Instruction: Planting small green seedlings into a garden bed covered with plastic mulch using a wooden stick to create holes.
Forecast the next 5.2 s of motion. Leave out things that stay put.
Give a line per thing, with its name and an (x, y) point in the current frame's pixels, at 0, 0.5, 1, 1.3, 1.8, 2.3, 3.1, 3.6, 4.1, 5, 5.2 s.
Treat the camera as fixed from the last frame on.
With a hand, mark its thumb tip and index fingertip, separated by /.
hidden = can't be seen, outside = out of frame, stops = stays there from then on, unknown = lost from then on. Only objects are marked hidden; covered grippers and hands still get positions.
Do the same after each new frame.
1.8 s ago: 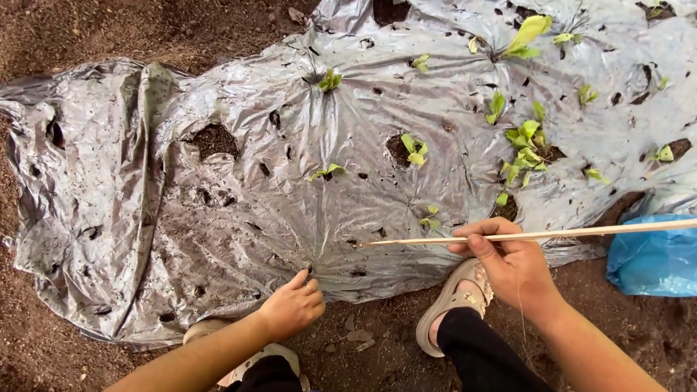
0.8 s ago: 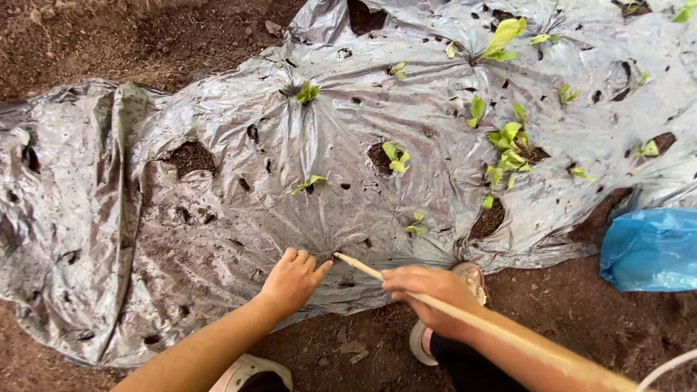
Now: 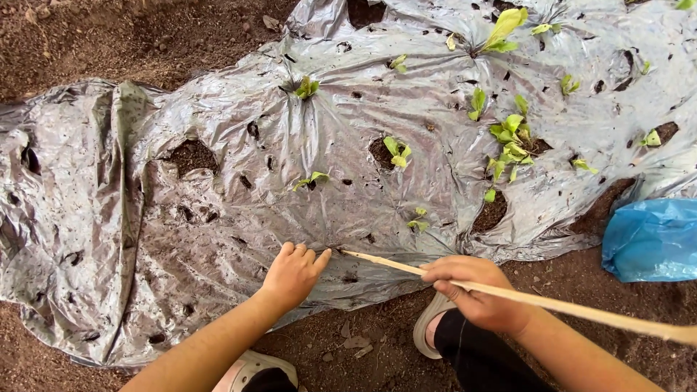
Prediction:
long thin wooden stick: (512, 295) (486, 320) (518, 274) (520, 299) (622, 204) (533, 110) (621, 135) (499, 149) (556, 229) (556, 239) (553, 239)
small green leafy seedling: (509, 130) (509, 130) (509, 130) (509, 130) (509, 130) (509, 130) (584, 147) (459, 192) (343, 224) (340, 245) (340, 250)
left hand: (306, 270)/(328, 248) (315, 271)/(334, 256) (316, 278)/(330, 266) (316, 277)/(331, 265) (308, 279)/(332, 260) (306, 277)/(325, 263) (354, 270)/(361, 251) (454, 230)/(453, 203) (350, 248)/(345, 234) (331, 250)/(342, 248) (333, 256)/(339, 247)
right hand: (431, 288)/(421, 282) (390, 288)/(383, 284) (404, 266)/(397, 266) (398, 276)/(393, 275) (560, 200)/(532, 213) (534, 143)/(532, 140) (591, 142)/(589, 136) (487, 187)/(482, 191) (571, 214)/(532, 225) (515, 235)/(489, 236) (511, 237)/(486, 237)

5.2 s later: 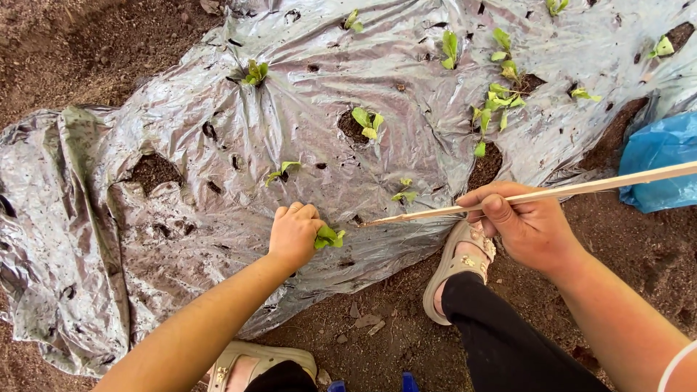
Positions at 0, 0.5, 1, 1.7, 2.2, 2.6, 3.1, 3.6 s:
long thin wooden stick: (536, 195) (537, 196) (537, 200) (538, 198) (527, 200) (524, 192) (523, 164) (554, 177)
left hand: (323, 243)/(328, 233) (321, 236)/(319, 233) (319, 239)/(320, 241) (314, 229)/(318, 229) (317, 227)/(318, 225) (279, 208)/(271, 188) (186, 201)/(139, 173) (112, 193)/(67, 185)
right hand: (488, 201)/(463, 203) (488, 201)/(464, 203) (488, 204)/(463, 206) (492, 202)/(466, 204) (492, 202)/(469, 204) (530, 184)/(501, 187) (560, 155)/(534, 158) (603, 174)/(587, 170)

